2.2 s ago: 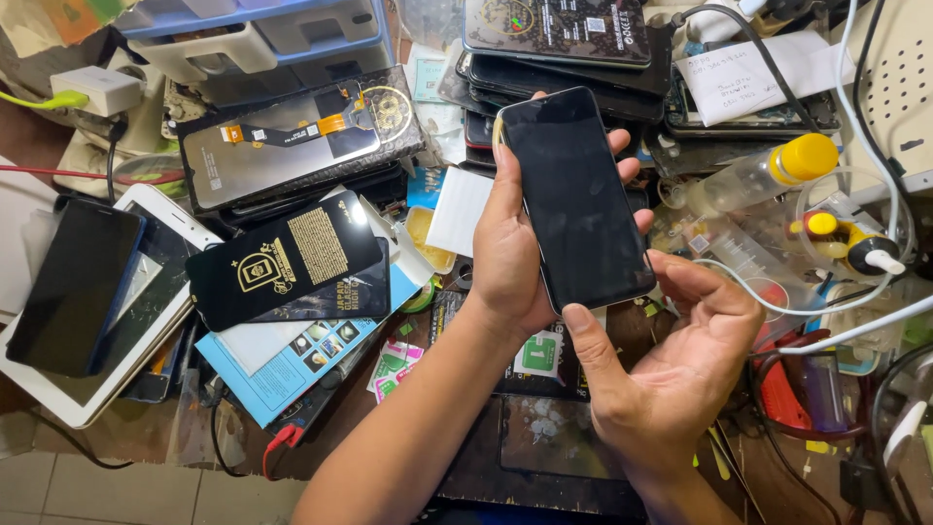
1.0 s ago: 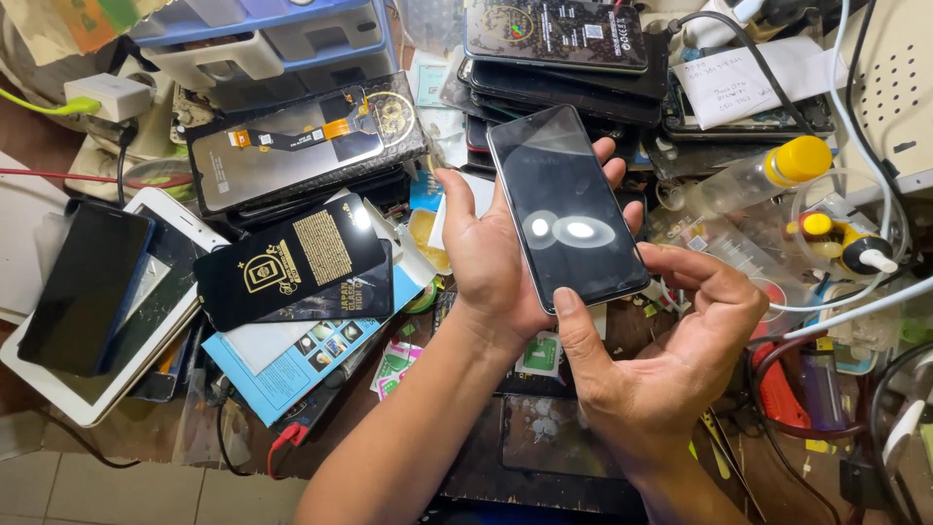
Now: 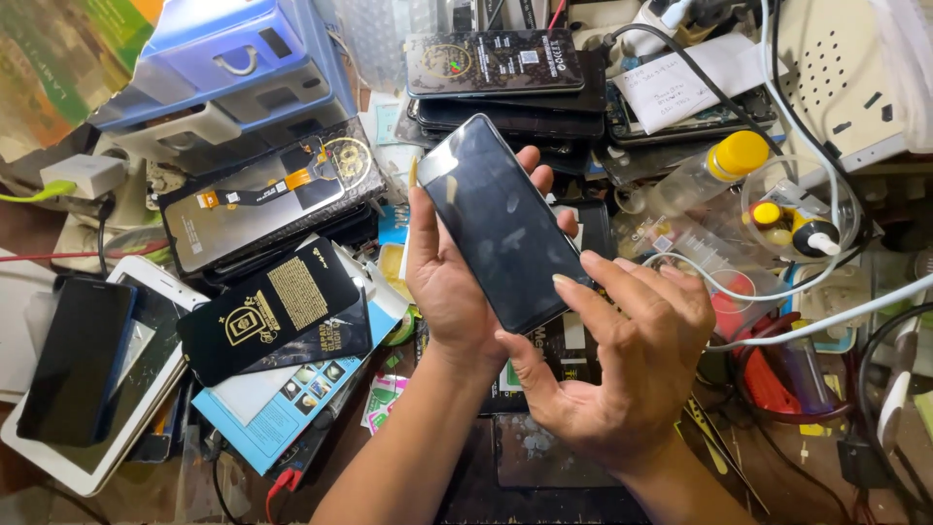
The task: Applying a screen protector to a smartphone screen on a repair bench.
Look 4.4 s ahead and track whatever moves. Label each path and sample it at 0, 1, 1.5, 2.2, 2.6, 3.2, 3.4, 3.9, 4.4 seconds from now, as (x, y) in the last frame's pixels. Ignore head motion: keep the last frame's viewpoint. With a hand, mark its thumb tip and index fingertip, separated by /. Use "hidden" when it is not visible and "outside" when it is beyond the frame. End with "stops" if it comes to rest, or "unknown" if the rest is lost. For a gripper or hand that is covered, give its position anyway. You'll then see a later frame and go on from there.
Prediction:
black smartphone: (504, 223) (496, 236) (495, 237) (493, 240) (496, 241) (494, 241) (494, 242) (495, 242) (506, 236)
left hand: (414, 192)/(505, 152) (386, 227)/(466, 175) (382, 228)/(464, 173) (393, 230)/(477, 175) (399, 220)/(491, 176) (400, 219)/(494, 179) (396, 222)/(499, 180) (397, 225)/(514, 182) (398, 230)/(502, 169)
right hand: (503, 335)/(567, 285) (524, 327)/(554, 286) (525, 325)/(563, 283) (521, 331)/(555, 295) (523, 334)/(555, 299) (529, 336)/(565, 297) (526, 338)/(569, 305) (524, 342)/(584, 309) (546, 336)/(603, 303)

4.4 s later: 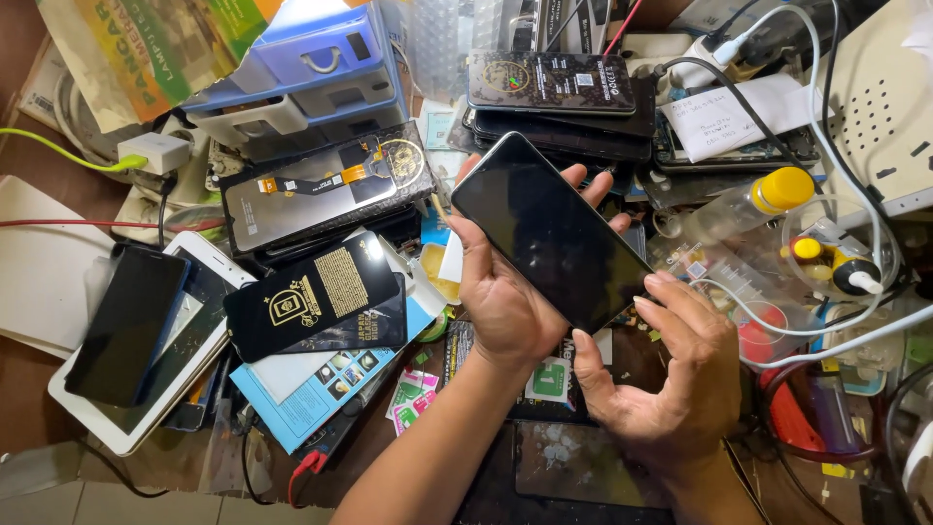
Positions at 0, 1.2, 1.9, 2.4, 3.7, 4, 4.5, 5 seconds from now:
black smartphone: (554, 233) (557, 245) (559, 248) (563, 251) stops
left hand: (448, 220)/(555, 171) (429, 221)/(489, 170) (436, 214)/(495, 173) (457, 207)/(507, 174) stops
right hand: (584, 332)/(645, 303) (593, 337)/(675, 301) (589, 343)/(674, 300) (579, 349)/(660, 329) (583, 356)/(674, 327) stops

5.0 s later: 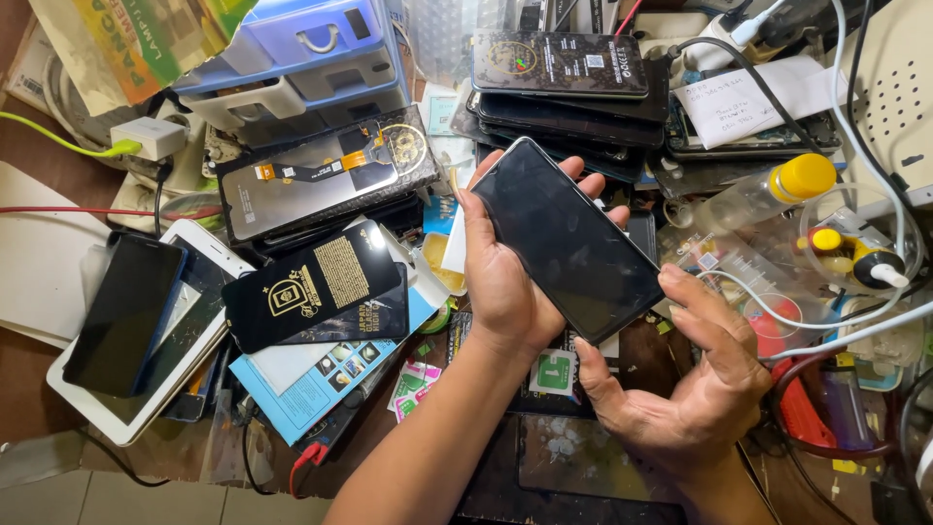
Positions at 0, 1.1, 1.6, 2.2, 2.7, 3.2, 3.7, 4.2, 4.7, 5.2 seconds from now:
black smartphone: (569, 241) (565, 235) (570, 235) (572, 236) (571, 235) (570, 235) (570, 236) (569, 235) (567, 232) (554, 229)
left hand: (461, 191)/(511, 162) (464, 189)/(517, 149) (493, 189)/(552, 146) (494, 186)/(549, 145) (496, 191)/(547, 144) (494, 189)/(544, 143) (492, 188)/(543, 145) (490, 188)/(541, 145) (469, 172)/(517, 130) (435, 188)/(470, 154)
right hand: (583, 344)/(685, 315) (584, 341)/(680, 310) (567, 340)/(679, 309) (566, 346)/(665, 305) (571, 344)/(675, 311) (573, 345)/(673, 309) (572, 343)/(674, 309) (569, 344)/(673, 311) (578, 351)/(665, 290) (597, 326)/(702, 241)

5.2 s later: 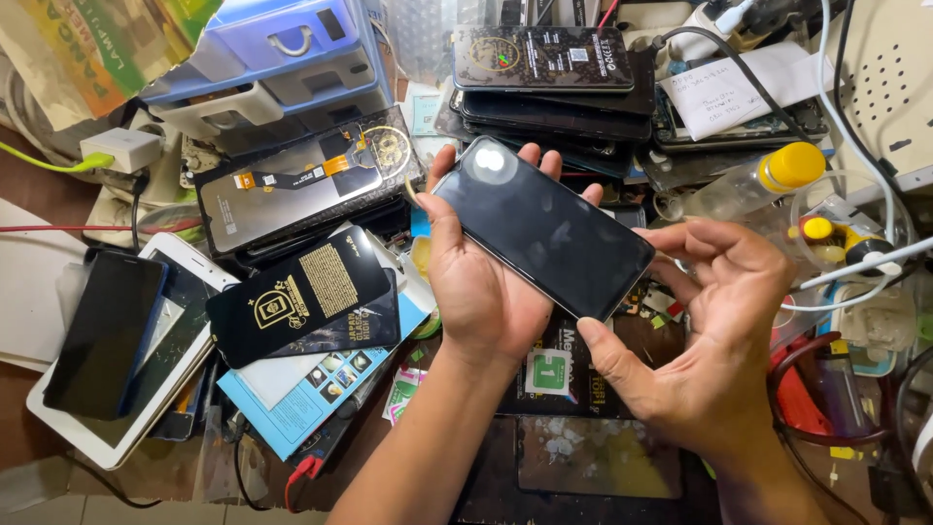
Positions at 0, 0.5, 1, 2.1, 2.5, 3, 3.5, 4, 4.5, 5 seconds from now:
left hand: (419, 192)/(454, 156) (410, 194)/(449, 159) (406, 197)/(446, 159) (398, 198)/(441, 159) (402, 198)/(444, 159) (402, 197)/(447, 158) (391, 210)/(442, 155) (400, 207)/(450, 158) stops
right hand: (590, 329)/(693, 239) (586, 316)/(668, 223) (581, 310)/(660, 210) (584, 299)/(653, 205) (584, 299)/(653, 205) (584, 299)/(655, 205) (586, 309)/(658, 217) (578, 325)/(670, 236) (574, 333)/(671, 244) (574, 328)/(678, 253)

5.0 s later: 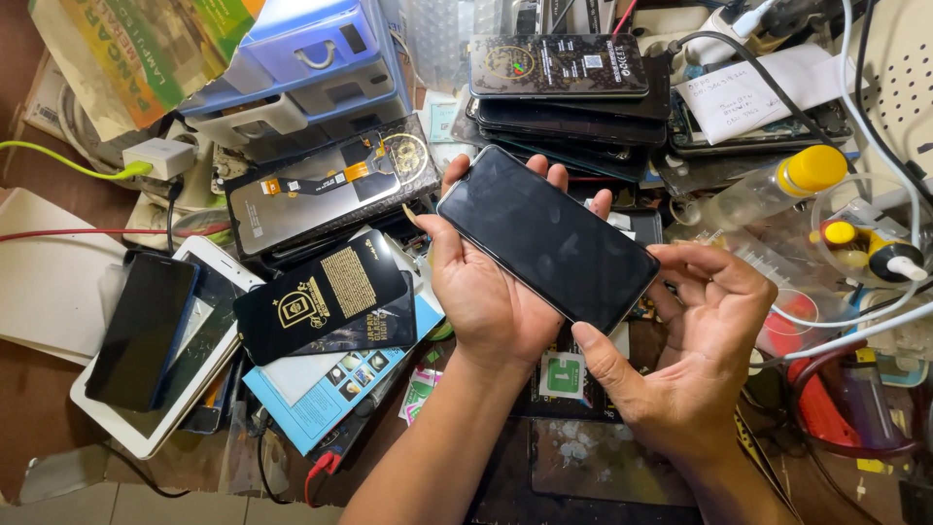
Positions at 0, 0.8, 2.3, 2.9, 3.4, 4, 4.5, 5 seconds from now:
black smartphone: (548, 241) (548, 239) (551, 244) (549, 240) (538, 246) (529, 252) (542, 248) (549, 246)
left hand: (416, 209)/(463, 169) (413, 207)/(464, 163) (416, 221)/(490, 145) (413, 202)/(476, 150) (400, 223)/(448, 172) (392, 239)/(431, 193) (402, 230)/(451, 172) (407, 240)/(472, 162)
right hand: (583, 331)/(688, 257) (584, 334)/(689, 260) (581, 349)/(708, 323) (583, 347)/(701, 276) (605, 331)/(688, 243) (619, 310)/(660, 227) (602, 346)/(702, 262) (582, 347)/(717, 321)

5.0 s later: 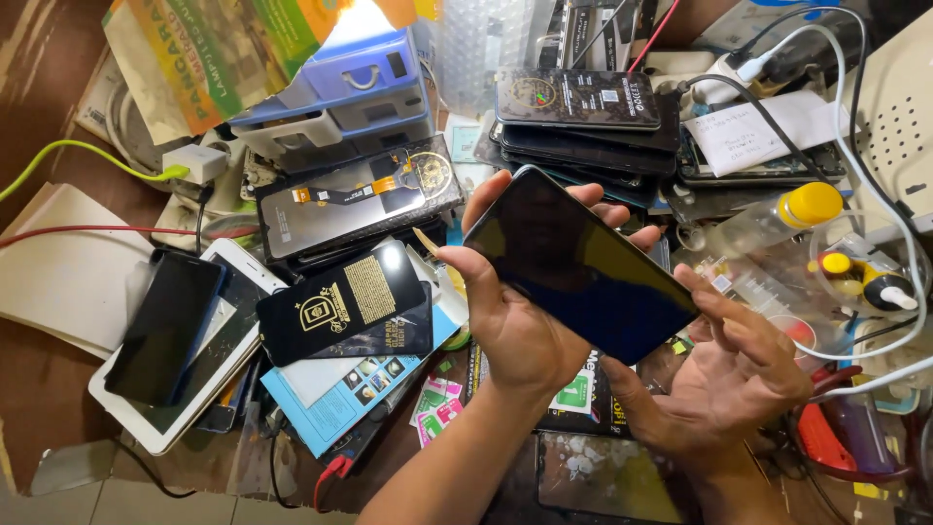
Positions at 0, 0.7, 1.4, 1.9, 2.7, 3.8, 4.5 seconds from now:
left hand: (449, 252)/(512, 184) (443, 255)/(503, 186) (430, 262)/(507, 184) (449, 226)/(496, 178) (441, 226)/(487, 189) (446, 226)/(506, 195) (455, 219)/(508, 192)
right hand: (604, 361)/(737, 340) (604, 373)/(732, 336) (603, 371)/(731, 331) (615, 372)/(724, 312) (632, 344)/(707, 277) (626, 341)/(713, 270) (624, 342)/(710, 278)

